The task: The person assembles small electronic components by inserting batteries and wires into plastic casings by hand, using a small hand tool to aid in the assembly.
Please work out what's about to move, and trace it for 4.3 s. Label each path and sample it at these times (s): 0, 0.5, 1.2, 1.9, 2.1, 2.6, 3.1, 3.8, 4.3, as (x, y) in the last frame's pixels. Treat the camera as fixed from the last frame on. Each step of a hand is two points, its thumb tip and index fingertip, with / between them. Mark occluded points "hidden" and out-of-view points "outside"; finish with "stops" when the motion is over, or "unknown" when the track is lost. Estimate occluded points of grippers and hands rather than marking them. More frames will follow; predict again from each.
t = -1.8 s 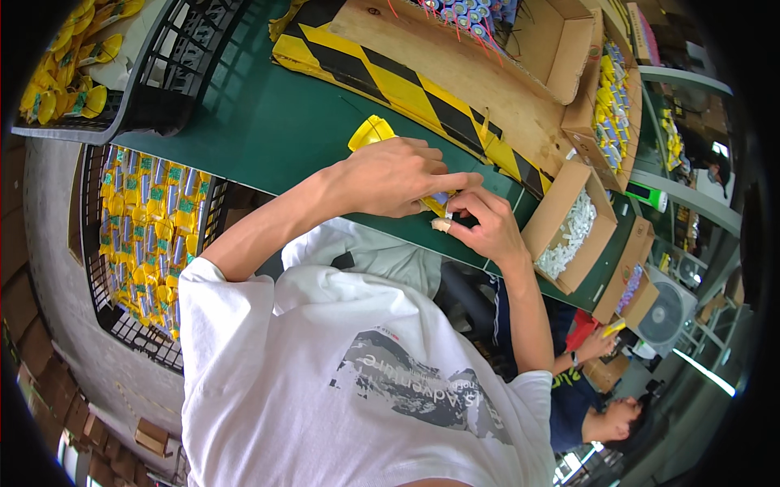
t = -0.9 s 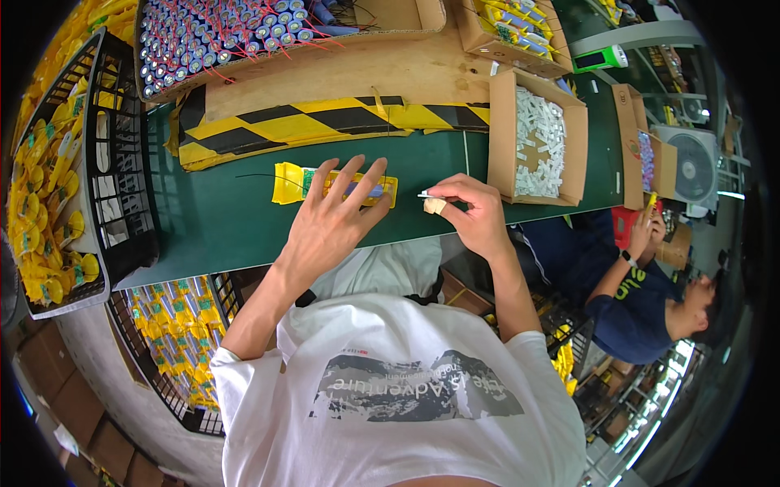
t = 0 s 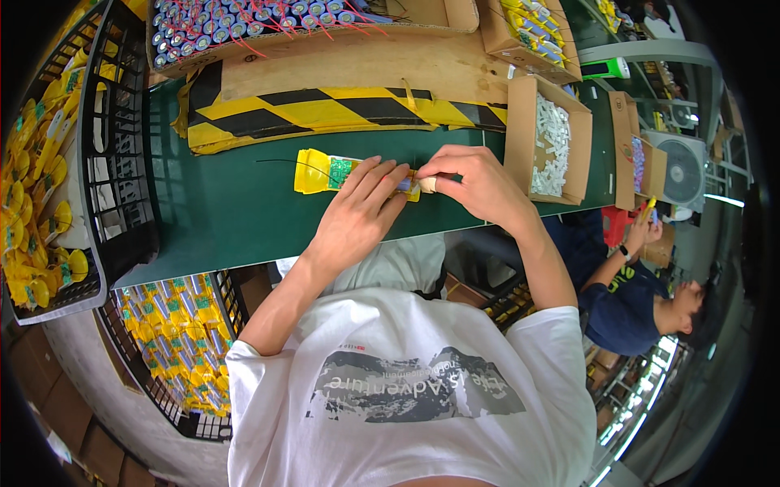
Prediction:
yellow plastic casing with circuit board and battery: (357, 177) (359, 175) (360, 174) (361, 180) (362, 177) (378, 168) (297, 251) (191, 391) (195, 384)
left hand: (390, 209)/(399, 195) (392, 211)/(400, 194) (394, 213)/(398, 196) (394, 218)/(401, 199) (392, 212)/(400, 197) (406, 189)/(415, 172) (329, 248)/(314, 229) (198, 393)/(182, 386) (203, 378)/(187, 371)
right hand: (432, 184)/(422, 175) (433, 178)/(423, 171) (435, 198)/(430, 188) (422, 203)/(421, 187) (417, 201)/(420, 191) (429, 199)/(432, 182) (368, 221)/(352, 186) (316, 205)/(300, 197) (315, 206)/(299, 201)

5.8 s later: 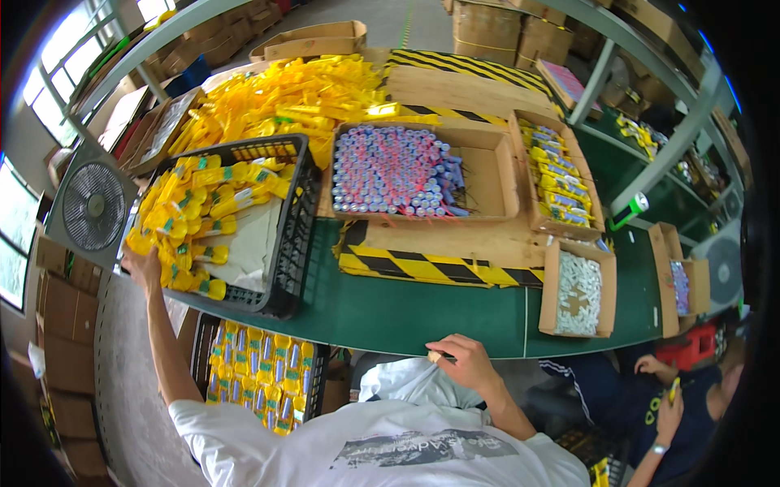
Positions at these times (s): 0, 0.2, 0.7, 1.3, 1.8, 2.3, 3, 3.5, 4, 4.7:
yellow plastic casing with circuit board: (139, 242) (191, 222) (430, 313) (433, 310) (442, 311) (444, 305) (444, 309) (448, 308) (451, 309) (442, 308)
blue cylindrical battery with wires: hidden hidden hidden (545, 277) (502, 295) (552, 278) (553, 293) (528, 299) (509, 306) (464, 311)
left hand: (155, 245)/(129, 235) (212, 241)/(187, 211) (424, 331)/(444, 310) (435, 318)/(435, 304) (452, 312)/(454, 305) (456, 306)/(452, 303) (456, 308)/(453, 305) (469, 318)/(459, 311) (468, 313)/(465, 309) (446, 313)/(447, 307)
right hand: (438, 354)/(435, 343) (470, 310)/(470, 298) (448, 196)/(453, 194) (551, 281)/(552, 268) (515, 295)/(503, 280) (558, 286)/(555, 262) (559, 297)/(555, 276) (536, 297)/(529, 281) (511, 308)/(512, 291) (469, 321)/(468, 306)

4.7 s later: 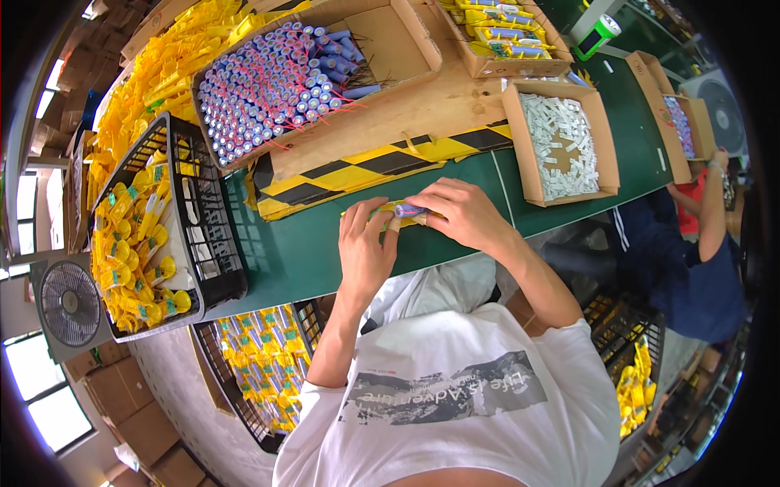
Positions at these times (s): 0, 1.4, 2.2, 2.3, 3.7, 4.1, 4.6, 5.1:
yellow plastic casing with circuit board: (384, 218) (384, 221) (400, 217) (401, 218) (410, 217) (397, 229) stops
small white plastic clip: hidden hidden hidden hidden (456, 208) (436, 216) (434, 211) (433, 206)
left hand: (392, 222)/(390, 214) (381, 227)/(379, 221) (393, 226)/(389, 216) (394, 226)/(391, 216) (406, 228)/(401, 216) (391, 239)/(388, 228) (386, 229)/(382, 221) (385, 235)/(382, 224)
right hand: (424, 219)/(413, 203) (422, 226)/(405, 203) (555, 168)/(552, 161) (555, 169)/(553, 162) (461, 200)/(457, 188) (438, 218)/(436, 209) (432, 215)/(437, 216) (433, 220)/(433, 211)

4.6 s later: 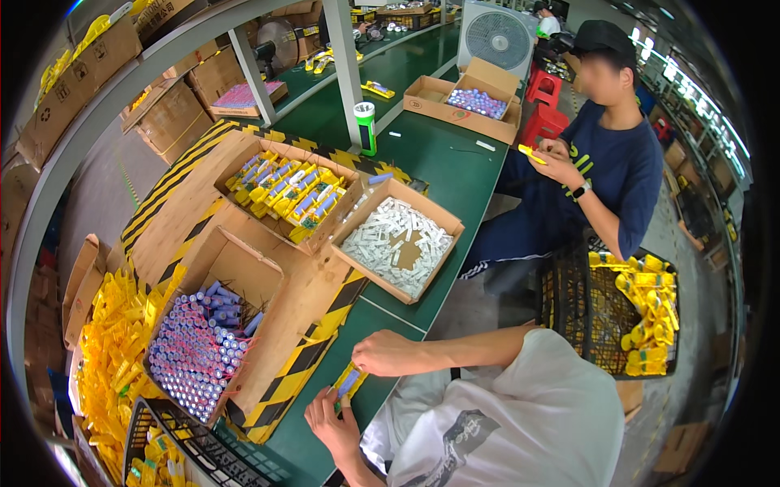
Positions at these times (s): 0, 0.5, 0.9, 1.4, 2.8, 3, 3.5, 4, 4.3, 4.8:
yellow plastic casing with circuit board: (342, 392) (346, 392) (341, 388) (342, 393) (320, 416) (312, 422) (315, 417) outside outside outside
blue cylindrical battery with wires: (349, 384) (349, 386) (344, 379) (345, 387) (320, 410) (314, 416) (318, 409) outside outside outside
left hand: (343, 398)/(335, 396) (345, 403)/(336, 398) (341, 396)/(331, 392) (343, 404)/(332, 399) (334, 417)/(315, 403) (326, 421)/(304, 407) (331, 418)/(306, 404) outside outside outside
right hand: (364, 366)/(368, 364) (365, 370)/(361, 364) (356, 352)/(348, 347) (355, 364)/(348, 358) (332, 394)/(322, 386) (328, 398)/(317, 391) (339, 384)/(331, 381) (342, 365)/(335, 364) (339, 361)/(332, 362) (340, 342)/(333, 341)

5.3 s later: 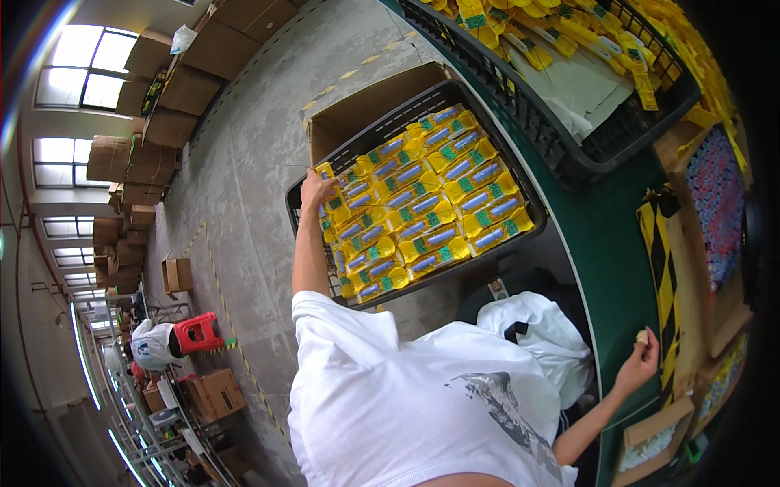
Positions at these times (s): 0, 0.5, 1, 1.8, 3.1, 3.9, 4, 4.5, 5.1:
yellow plastic casing with circuit board: (324, 185) (340, 193) (337, 195) (336, 194) hidden (334, 187) stops
left hand: (336, 180)/(316, 172) (325, 189)/(326, 196) (321, 197)/(323, 200) (324, 198)/(328, 194) (360, 187)/(350, 176) (352, 207)/(348, 203) (338, 211)/(332, 208) (333, 226)/(328, 224) (328, 220)/(329, 215)

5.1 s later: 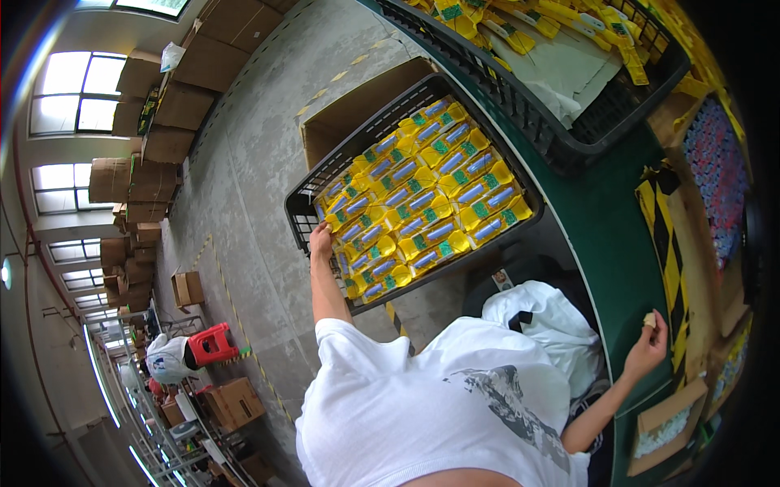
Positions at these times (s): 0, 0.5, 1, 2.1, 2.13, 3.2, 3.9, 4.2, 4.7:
blue cylindrical battery with wires: hidden hidden hidden hidden hidden hidden (743, 206) (740, 208) (665, 358)
left hand: (329, 222)/(330, 217) (331, 221)/(331, 216) (323, 225)/(323, 222) (348, 180)/(349, 175) (351, 177)/(352, 173) (737, 219)/(743, 223) (735, 214)/(743, 212) (738, 221)/(743, 211) (637, 363)/(654, 372)
right hand: (652, 320)/(655, 311) (651, 320)/(654, 311) (650, 318)/(652, 308) (649, 321)/(652, 311) (650, 324)/(653, 315) (645, 402)/(649, 399) (670, 422)/(675, 418) (670, 385)/(674, 379) (674, 359)/(667, 334)

